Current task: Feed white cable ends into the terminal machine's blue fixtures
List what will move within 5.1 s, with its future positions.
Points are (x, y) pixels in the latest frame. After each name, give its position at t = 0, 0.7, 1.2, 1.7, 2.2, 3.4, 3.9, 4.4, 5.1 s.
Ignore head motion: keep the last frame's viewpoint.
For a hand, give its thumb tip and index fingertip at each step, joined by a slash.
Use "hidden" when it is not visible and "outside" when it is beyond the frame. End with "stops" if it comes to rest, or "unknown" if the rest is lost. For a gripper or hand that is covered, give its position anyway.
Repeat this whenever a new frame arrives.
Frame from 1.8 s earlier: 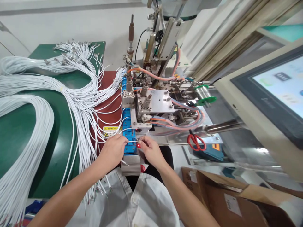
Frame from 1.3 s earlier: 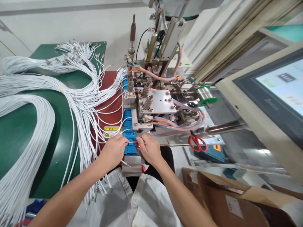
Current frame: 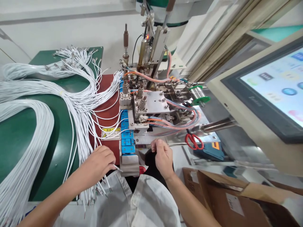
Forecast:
white cable: (116, 167) (130, 145) (130, 144) (129, 143) (129, 143) (130, 144) (129, 143) (129, 142) (127, 141)
left hand: (115, 164)/(113, 167) (127, 149)/(133, 145) (129, 146)/(133, 144) (128, 143)/(131, 142) (128, 143)/(130, 142) (128, 145)/(130, 143) (122, 143)/(128, 144) (123, 142)/(126, 144) (117, 150)/(124, 144)
right hand: (159, 139)/(153, 150) (137, 145)/(135, 148) (137, 142)/(135, 146) (136, 141)/(134, 145) (134, 141)/(132, 143) (136, 143)/(135, 146) (138, 142)/(137, 146) (139, 140)/(139, 145) (150, 136)/(146, 143)

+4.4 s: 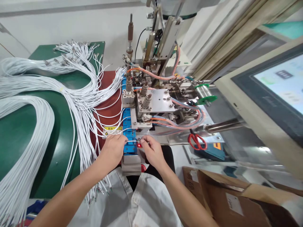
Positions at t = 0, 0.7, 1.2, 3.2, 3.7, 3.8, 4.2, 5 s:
white cable: (131, 141) (128, 140) (123, 131) stops
white cable: hidden hidden hidden (130, 174) (140, 160) (138, 150) (140, 150) (135, 149)
left hand: (125, 142)/(128, 143) (119, 149)/(126, 144) (85, 138)/(75, 127) (128, 170)/(127, 168) (136, 159)/(141, 150) (134, 154)/(140, 143) (136, 153)/(143, 148) (135, 149)/(139, 149)
right hand: (141, 139)/(141, 144) (153, 136)/(148, 143) (136, 170)/(132, 169) unknown

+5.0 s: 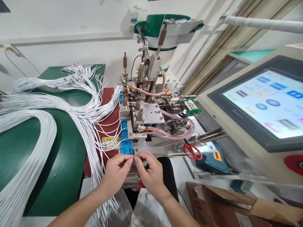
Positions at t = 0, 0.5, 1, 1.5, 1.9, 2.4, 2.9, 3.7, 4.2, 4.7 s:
white cable: (132, 158) (131, 160) (131, 157) (129, 152) (129, 153) (128, 152) (121, 142) stops
left hand: (131, 159)/(136, 159) (129, 161)/(133, 163) (130, 159)/(134, 160) (123, 153)/(127, 153) (122, 152)/(126, 154) (122, 155)/(126, 155) (107, 187)/(107, 188) (98, 154)/(96, 144) (86, 158)/(76, 141) (91, 170)/(91, 152)
right hand: (137, 157)/(135, 161) (136, 158)/(137, 164) (136, 156)/(135, 160) (138, 151)/(136, 155) (137, 151)/(136, 156) (137, 146)/(138, 155) (149, 151)/(145, 158) (139, 167)/(135, 168) (91, 164)/(92, 158) unknown

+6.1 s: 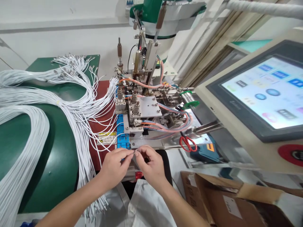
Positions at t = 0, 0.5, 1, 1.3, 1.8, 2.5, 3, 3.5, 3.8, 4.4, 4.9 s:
white cable: (132, 153) (130, 151) (131, 152) (130, 151) (128, 152) (127, 149) (128, 149) (125, 148) (125, 147) (125, 146) (124, 144)
left hand: (131, 155)/(136, 153) (129, 152)/(131, 152) (129, 152)/(132, 156) (129, 152)/(131, 153) (126, 155)/(129, 157) (128, 151)/(129, 147) (128, 152)/(130, 149) (121, 150)/(125, 148) (119, 147)/(123, 148) (118, 147)/(123, 149) (117, 151)/(122, 148)
right hand: (137, 152)/(136, 156) (135, 150)/(133, 154) (134, 150)/(133, 152) (136, 149)/(134, 150) (132, 152)/(132, 158) (133, 149)/(131, 152) (132, 148)/(131, 148) (133, 145)/(133, 149) (133, 146)/(133, 150) (132, 141)/(134, 150) (139, 139)/(137, 147)

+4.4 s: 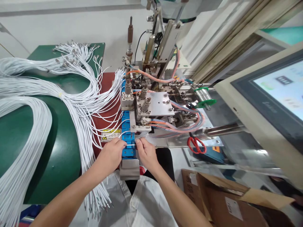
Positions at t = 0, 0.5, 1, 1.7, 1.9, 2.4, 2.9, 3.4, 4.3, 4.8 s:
white cable: (130, 145) (130, 143) (122, 133) stops
white cable: hidden hidden (125, 175) (136, 149) (138, 149) (135, 148) stops
left hand: (123, 145)/(127, 147) (121, 150)/(127, 146) (120, 168)/(120, 172) (134, 152)/(139, 144) (133, 154)/(141, 144) (133, 149)/(137, 149) (132, 149)/(135, 148) (131, 149)/(134, 148) (130, 150)/(133, 150) (130, 149)/(133, 147)
right hand: (138, 140)/(139, 149) (146, 138)/(143, 146) (156, 145)/(151, 153) (143, 150)/(140, 151) (143, 151)/(140, 152) (142, 148)/(139, 149) (139, 148)/(137, 151) (138, 148)/(137, 151) (137, 149)/(136, 153) (140, 147)/(138, 150)

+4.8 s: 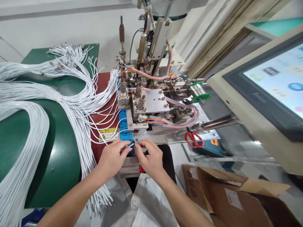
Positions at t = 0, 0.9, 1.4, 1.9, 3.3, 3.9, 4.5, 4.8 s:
white cable: (131, 146) (128, 143) (127, 140) (119, 133) stops
white cable: hidden hidden hidden hidden (136, 152) (133, 151) (133, 151) (128, 144)
left hand: (128, 147)/(131, 145) (122, 144)/(125, 146) (121, 147)/(124, 143) unknown
right hand: (138, 145)/(136, 147) (136, 138)/(137, 146) (143, 135)/(141, 143) (153, 140)/(150, 149) (141, 152)/(140, 155) (138, 151)/(138, 158) (139, 149)/(138, 153) (137, 142)/(136, 146)

